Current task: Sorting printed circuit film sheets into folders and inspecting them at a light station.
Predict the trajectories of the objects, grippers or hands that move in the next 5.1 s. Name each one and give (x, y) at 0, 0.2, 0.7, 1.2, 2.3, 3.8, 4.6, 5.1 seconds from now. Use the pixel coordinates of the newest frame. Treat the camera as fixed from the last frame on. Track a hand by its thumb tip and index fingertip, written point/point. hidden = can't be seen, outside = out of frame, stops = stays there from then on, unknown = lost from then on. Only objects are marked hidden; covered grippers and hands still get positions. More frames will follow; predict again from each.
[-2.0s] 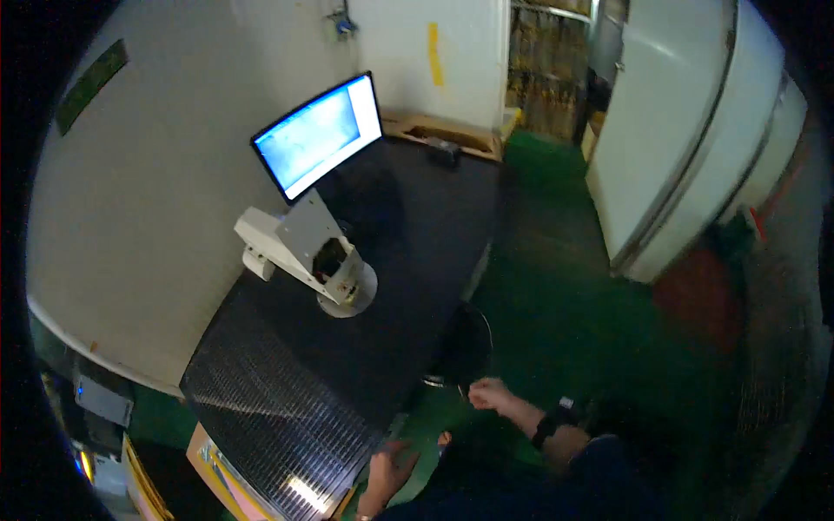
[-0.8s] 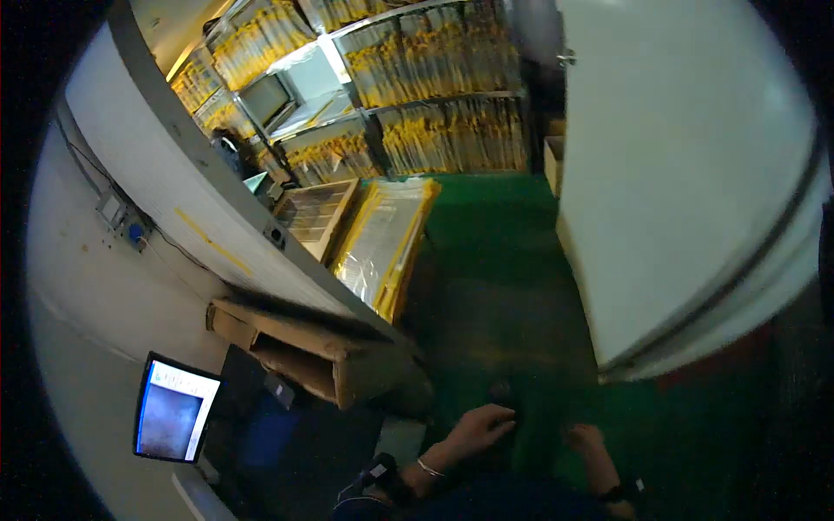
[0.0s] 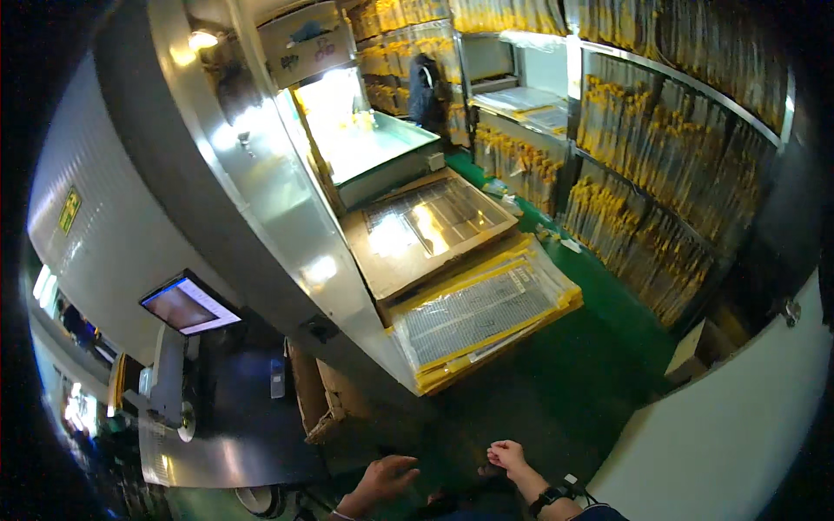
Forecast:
printed circuit film sheets: (159, 456) (159, 456) (159, 456) (159, 456) (143, 441) (125, 439) (149, 441) outside
left hand: (419, 474)/(415, 463) (390, 495)/(388, 484) outside outside (156, 481)/(155, 482) (125, 466)/(126, 461) (165, 484)/(160, 472) (157, 470)/(152, 461)
right hand: (491, 449)/(492, 448) (470, 462)/(470, 460) (370, 516)/(371, 512) outside (176, 489)/(176, 477) (152, 472)/(158, 477) (110, 464)/(112, 456) unknown

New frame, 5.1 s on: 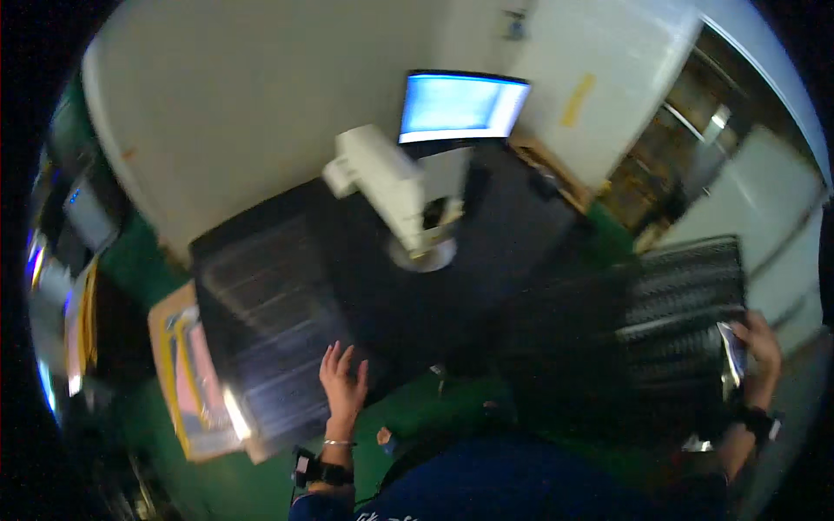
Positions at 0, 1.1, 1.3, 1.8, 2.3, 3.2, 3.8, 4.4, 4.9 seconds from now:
printed circuit film sheets: (639, 332) (657, 276) (651, 273) (644, 263) (644, 261) (648, 236) (667, 198) (650, 153) (627, 123)
left hand: (363, 365)/(351, 349) (594, 246)/(587, 235) (576, 247)/(559, 228) (576, 223)/(554, 210) (576, 222)/(554, 210) (638, 213)/(628, 214) (668, 203)/(663, 201) (641, 159)/(636, 159) (621, 141)/(613, 143)
right hand: (736, 328)/(736, 318) (673, 302)/(673, 299) (679, 286)/(678, 285) (669, 261)/(672, 261) (666, 257)/(672, 257) (661, 240)/(660, 236) (670, 207)/(670, 204) (654, 158)/(652, 155) (624, 125)/(621, 123)

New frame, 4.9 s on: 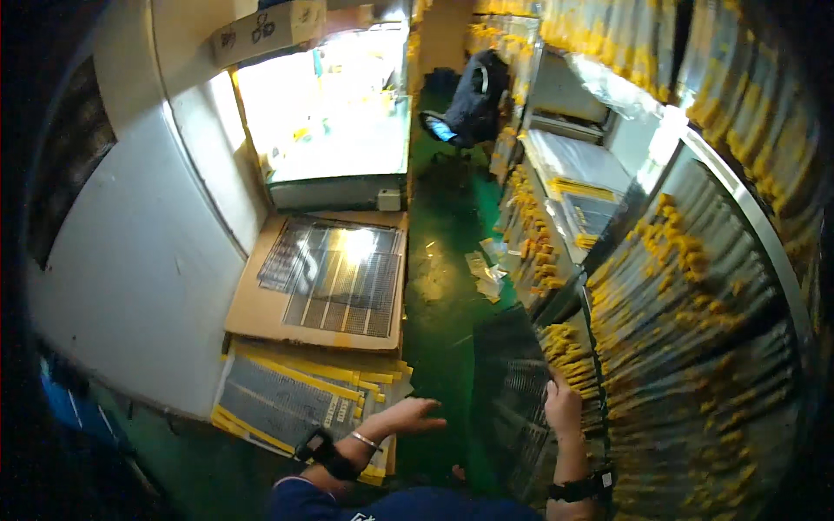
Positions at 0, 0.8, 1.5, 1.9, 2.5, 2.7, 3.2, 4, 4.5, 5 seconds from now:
printed circuit film sheets: (511, 397) (535, 154) (375, 157) (349, 183) (345, 171) (344, 165) (342, 164) (349, 165) stops
left hand: (446, 428)/(439, 412) (466, 208)/(474, 212) (393, 157)/(395, 158) (375, 164)/(376, 166) (378, 152)/(380, 153) (377, 146)/(380, 147) (378, 145)/(382, 149) (386, 160)/(385, 166) (450, 265)/(455, 270) (457, 260)/(463, 263)
right hand: (551, 383)/(552, 371) (632, 158)/(636, 154) (457, 92)/(460, 91) (451, 128)/(452, 130) (440, 124)/(445, 116) (446, 128)/(447, 120) (461, 134)/(459, 133) (488, 179)/(485, 169) (515, 182)/(518, 191) (494, 160)/(498, 167)

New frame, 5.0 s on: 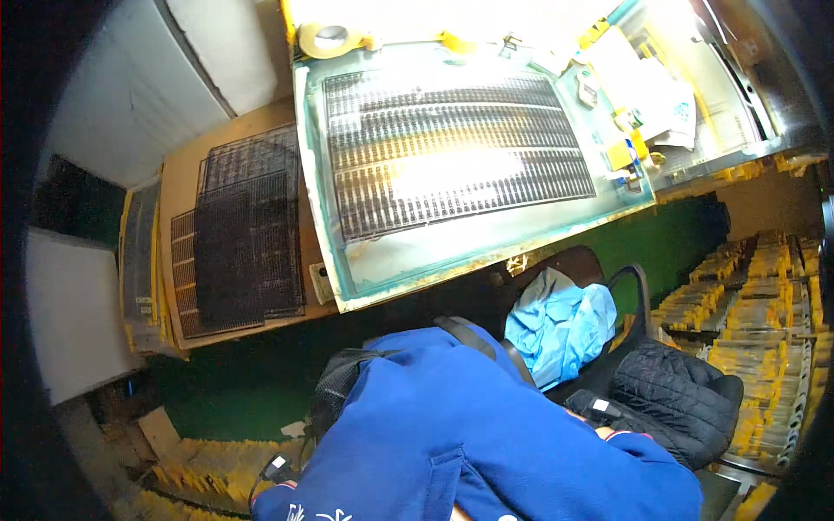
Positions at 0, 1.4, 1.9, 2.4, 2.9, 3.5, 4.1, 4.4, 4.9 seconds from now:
office chair draped with jacket and blue cloth: (625, 365) (610, 309) (588, 326) (584, 307) hidden hidden hidden hidden hidden
black cable with strap: hidden hidden hidden hidden hidden (628, 290) (621, 224) (601, 219) (591, 216)
left hand: (314, 413)/(318, 419) (429, 369)/(432, 375) (449, 387)/(450, 393) (436, 412)/(441, 417) (438, 393)/(449, 395) (376, 289)/(379, 303) (559, 209)/(554, 196) (600, 218)/(593, 213) (592, 213)/(589, 214)
right hand: (530, 437)/(523, 441) (638, 298)/(648, 282) (631, 306)/(640, 303) (620, 304)/(629, 298) (607, 308)/(607, 308) (624, 273)/(618, 273) (629, 259)/(617, 256) (615, 264)/(602, 263) (605, 225)/(598, 219)

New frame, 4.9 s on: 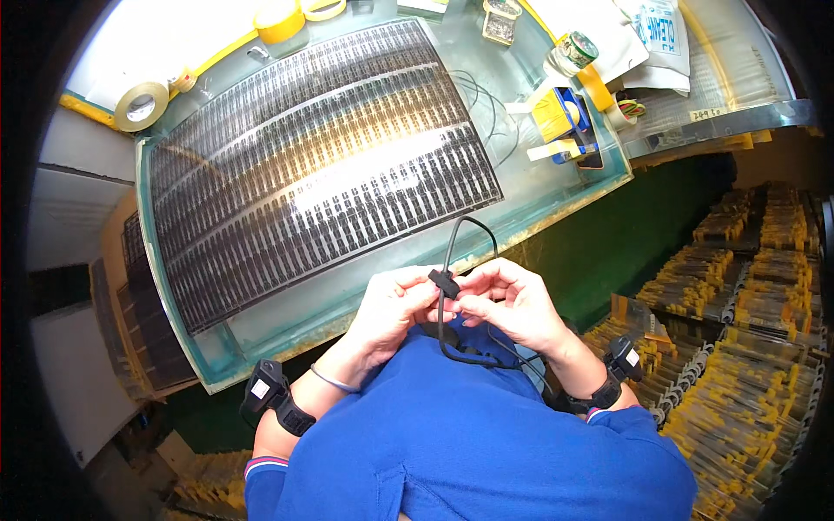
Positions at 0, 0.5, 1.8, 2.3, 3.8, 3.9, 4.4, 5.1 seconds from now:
small double container of metal pins: (500, 21) (500, 21) (500, 21) (500, 21) (500, 21) (500, 21) (500, 21) (492, 88)
left hand: (442, 282)/(452, 272) (451, 282)/(463, 269) (255, 65)/(240, 65) (251, 35)/(250, 32) (387, 289)/(363, 252) (349, 279)/(319, 253) (284, 296)/(264, 289) (388, 273)/(359, 238)
right hand: (468, 303)/(462, 285) (467, 298)/(466, 284) (549, 283)/(552, 274) (542, 268)/(542, 259) (523, 174)/(523, 145) (487, 134)/(491, 101) (463, 50)/(482, 28) (489, 127)/(494, 124)

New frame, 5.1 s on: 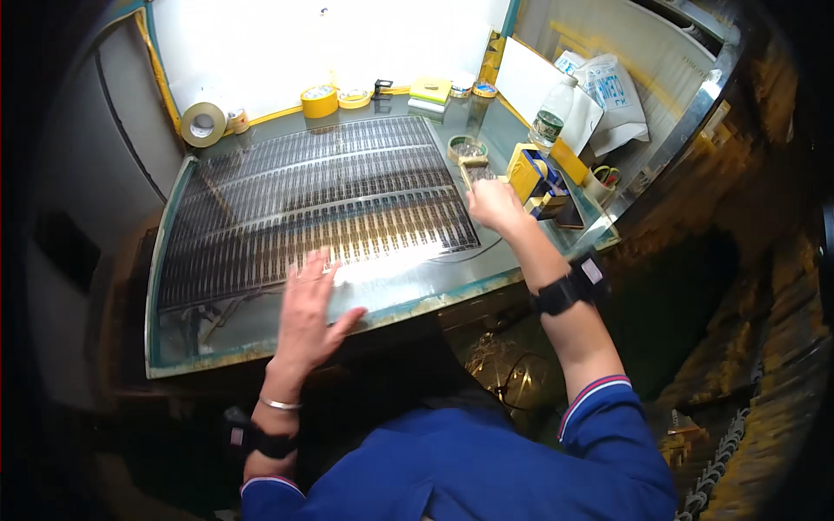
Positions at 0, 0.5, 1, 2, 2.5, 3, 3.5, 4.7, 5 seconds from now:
printed circuit film sheets: (313, 206) (293, 234) (292, 231) (298, 233) (301, 265) (337, 263) (345, 258) (295, 279) (313, 262)
small double container of metal pins: (473, 164) (480, 187) (460, 211) (492, 200) stops
left hand: (357, 308)/(336, 261) (356, 363)/(333, 313) (326, 312)/(335, 293) (389, 316)/(396, 310) (405, 375)/(400, 368) (208, 359)/(213, 350) (211, 344)/(217, 346) (220, 340)/(194, 326) (250, 342)/(252, 328)
right hand: (472, 199)/(478, 199) (481, 200)/(483, 195) (482, 228)/(465, 223) (453, 259)/(422, 277) (469, 265)/(468, 241) (497, 256)/(493, 239) (504, 252)/(498, 238) (509, 252)/(504, 236) (482, 273)/(474, 256)

